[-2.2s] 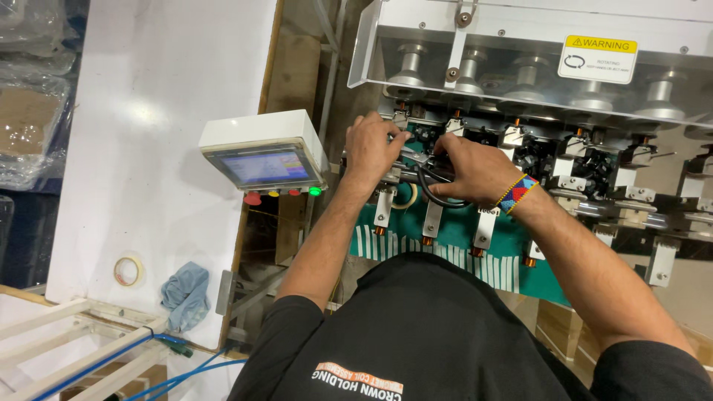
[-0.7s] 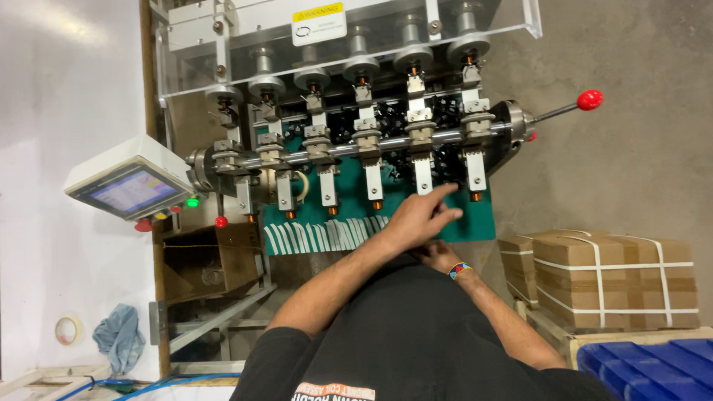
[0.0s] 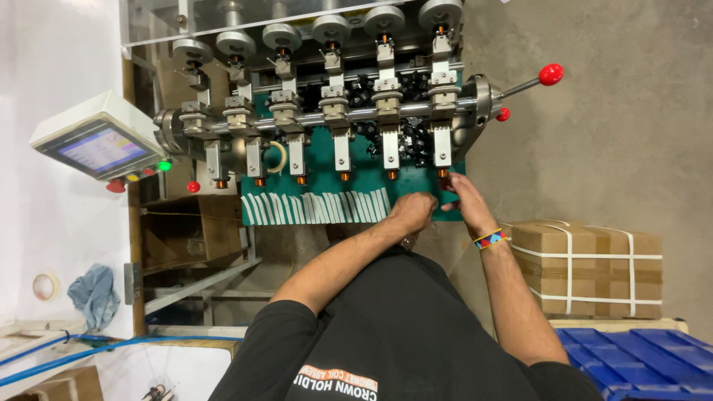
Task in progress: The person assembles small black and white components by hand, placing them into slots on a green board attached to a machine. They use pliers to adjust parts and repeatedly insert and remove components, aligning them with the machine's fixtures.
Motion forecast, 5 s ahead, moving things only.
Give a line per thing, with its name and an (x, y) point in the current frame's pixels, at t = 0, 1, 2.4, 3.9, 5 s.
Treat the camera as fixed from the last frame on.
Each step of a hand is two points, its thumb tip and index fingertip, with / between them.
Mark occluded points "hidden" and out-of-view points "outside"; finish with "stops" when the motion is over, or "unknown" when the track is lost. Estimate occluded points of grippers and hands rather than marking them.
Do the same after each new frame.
copper coil on black bobbin: (443, 175) (319, 226) (328, 212) (309, 200) (348, 214)
white tape strip: (385, 202) (385, 202) (385, 202) (334, 218) (353, 217)
left hand: (432, 214)/(434, 211) (327, 231)/(336, 212) (336, 219)/(330, 208) (317, 211)/(315, 191) (341, 218)/(349, 200)
right hand: (456, 179)/(442, 178) (350, 213)/(351, 238) (389, 199)/(392, 182) (336, 236)/(336, 241) (355, 200)/(357, 192)

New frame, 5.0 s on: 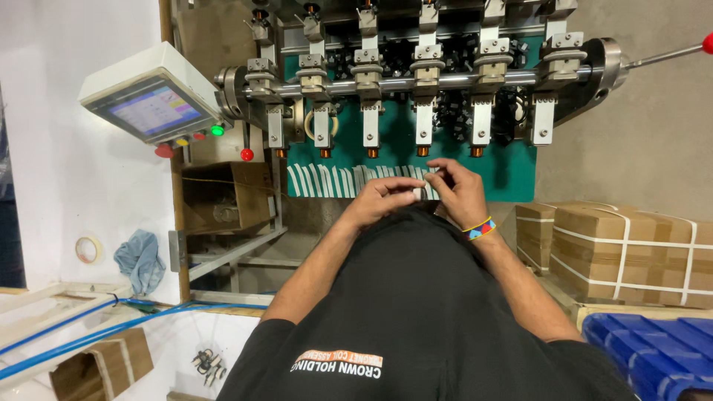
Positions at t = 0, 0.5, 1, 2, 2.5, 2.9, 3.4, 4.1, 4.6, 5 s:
copper coil on black bobbin: (421, 192) (426, 193) (418, 195) (467, 174) (492, 163) stops
copper coil on black bobbin: (477, 151) (477, 151) (477, 151) (477, 151) (476, 153) (444, 182) (400, 183) (416, 171) (396, 185) (388, 197)
left hand: (412, 196)/(419, 176) (426, 205)/(422, 159) (412, 205)/(403, 178) (509, 167)/(514, 158) (446, 199)/(451, 198) (421, 200)/(427, 192) (402, 192)/(409, 172) (414, 180)/(413, 164) (398, 194)/(387, 180) (395, 207)/(387, 189)
right hand: (430, 176)/(431, 168) (433, 189)/(433, 184) (425, 202)/(425, 190) (448, 215)/(452, 205) (477, 149)/(459, 152) (460, 170)/(448, 185) (424, 185)/(411, 211) (424, 197)/(418, 211) (439, 181)/(443, 162) (436, 169)/(436, 161)

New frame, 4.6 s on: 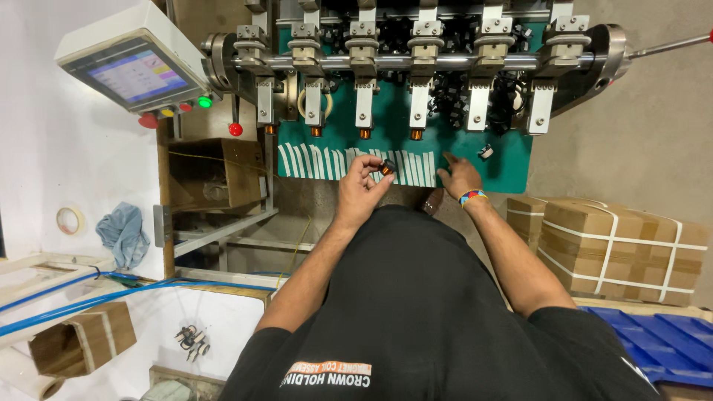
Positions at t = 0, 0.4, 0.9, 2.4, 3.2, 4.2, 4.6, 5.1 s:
copper coil on black bobbin: (387, 168) (379, 180) (384, 169) (411, 176) (455, 177) (465, 158) stops
copper coil on black bobbin: (416, 134) (416, 134) (416, 134) (416, 134) (416, 134) (416, 141) (392, 183) (380, 167)
white tape strip: (432, 168) (432, 168) (395, 195) (415, 179) hidden hidden hidden hidden
left hand: (389, 178)/(379, 163) (385, 191)/(378, 173) (389, 183)/(392, 154) (410, 191)/(412, 147) (403, 182)/(404, 155) (406, 184)/(406, 177) (390, 196)/(401, 177) (389, 181)/(395, 158)
right hand: (432, 168)/(437, 148) (430, 156)/(431, 147) (401, 186)/(404, 181) (418, 170)/(420, 166) (456, 175)/(457, 170) (422, 138)/(410, 153) (408, 171)/(409, 199) (402, 175)/(405, 173)

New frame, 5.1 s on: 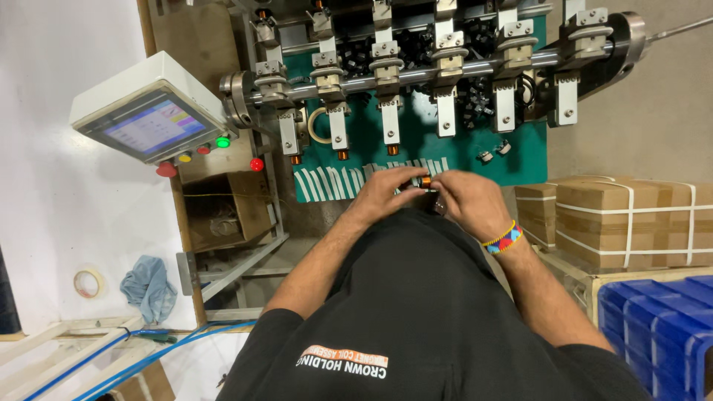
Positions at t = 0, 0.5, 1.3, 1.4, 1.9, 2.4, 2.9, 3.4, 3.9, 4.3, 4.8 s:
copper coil on black bobbin: (423, 182) (446, 168) (419, 180) (419, 177) (427, 175) (438, 177) (445, 185) (469, 180) (476, 161) stops
copper coil on black bobbin: (393, 149) (393, 149) (393, 149) (393, 149) (393, 149) (393, 149) (393, 149) (393, 149) (393, 149) (394, 157) (415, 161)
white tape strip: (444, 164) (444, 164) (441, 171) (431, 201) (431, 182) (438, 177) (446, 185) hidden hidden hidden hidden
left hand: (424, 193)/(426, 168) (440, 179)/(433, 161) (423, 191)/(411, 166) (422, 189)/(414, 161) (424, 185)/(424, 166) (424, 179)/(434, 170) (443, 197)/(440, 153) (416, 160)/(401, 145) (407, 171)/(411, 166) (379, 189)/(378, 177) (414, 171)/(413, 152)
right hand: (439, 185)/(440, 182) (427, 195)/(432, 214) (438, 176)/(439, 174) (436, 189)/(435, 185) (434, 196)/(434, 195) (446, 173)/(445, 168) (449, 176)/(448, 172) (468, 178)/(469, 174) (428, 167)/(426, 159) (399, 154)/(393, 170) (432, 172)/(430, 191)

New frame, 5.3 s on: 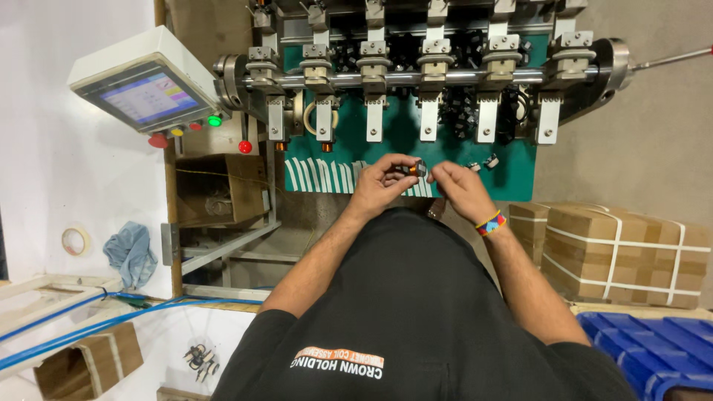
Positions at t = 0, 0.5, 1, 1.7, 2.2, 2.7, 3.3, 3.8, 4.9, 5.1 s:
copper coil on black bobbin: (417, 169) (379, 163) (366, 179) (408, 173) (405, 183) (394, 184) (459, 174) stops
copper coil on black bobbin: (326, 147) (326, 147) (326, 147) (326, 147) (326, 147) (326, 147) (326, 147) (326, 147) (384, 156) (405, 184)
white tape strip: (426, 177) (426, 177) (426, 177) (418, 185) (413, 183) (408, 184) hidden hidden hidden hidden
left hand: (412, 180)/(413, 162) (383, 172)/(376, 160) (376, 190)/(368, 171) (408, 187)/(407, 167) (402, 191)/(411, 175) (390, 191)/(396, 160) (332, 131)/(323, 121) (354, 178)/(361, 172) (384, 170)/(384, 149) (399, 191)/(404, 170)
right hand: (432, 170)/(427, 182) (413, 187)/(417, 181) (418, 184)/(422, 181) (421, 199)/(420, 200) (421, 179)/(422, 168) (399, 195)/(403, 175) (451, 177)/(464, 171) (363, 174)/(362, 164) (398, 186)/(398, 193) (416, 172)/(417, 171)

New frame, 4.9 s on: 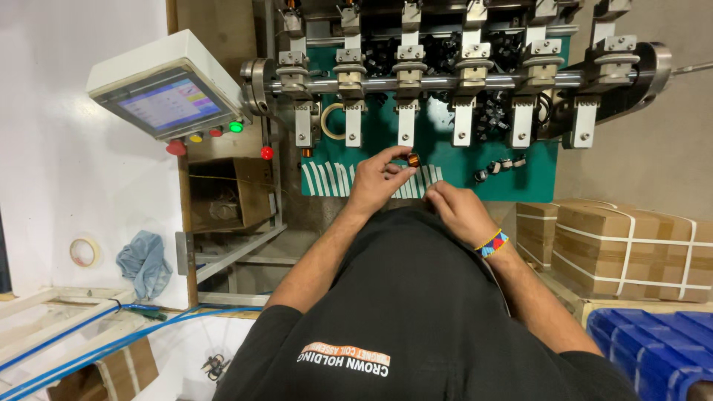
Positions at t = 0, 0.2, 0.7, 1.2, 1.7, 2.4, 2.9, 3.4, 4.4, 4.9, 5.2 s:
copper coil on black bobbin: (413, 160) (435, 189) (426, 171) (395, 187) (419, 182) (430, 181) (420, 188) (423, 188) (487, 177) stops
copper coil on black bobbin: (306, 153) (306, 153) (306, 153) (306, 153) (306, 153) (306, 153) (306, 153) (306, 153) (306, 153) (316, 173) (401, 189)
white tape strip: (439, 174) (439, 174) (439, 174) (439, 174) (425, 189) (430, 183) (420, 186) hidden hidden hidden hidden
left hand: (413, 175)/(412, 154) (429, 196)/(434, 175) (427, 180)/(419, 165) (397, 197)/(389, 183) (416, 194)/(419, 161) (420, 184)/(428, 175) (411, 199)/(414, 161) (423, 190)/(417, 167) (353, 181)/(354, 176) (320, 189)/(316, 177) (391, 198)/(396, 175)
right hand: (429, 192)/(428, 198) (449, 177)/(448, 175) (418, 205)/(418, 216) (432, 169)/(431, 162) (423, 192)/(424, 177) (448, 184)/(449, 180) (424, 187)/(424, 178) (426, 201)/(425, 180) (365, 185)/(361, 173) (328, 163)/(328, 182) (407, 171)/(417, 200)

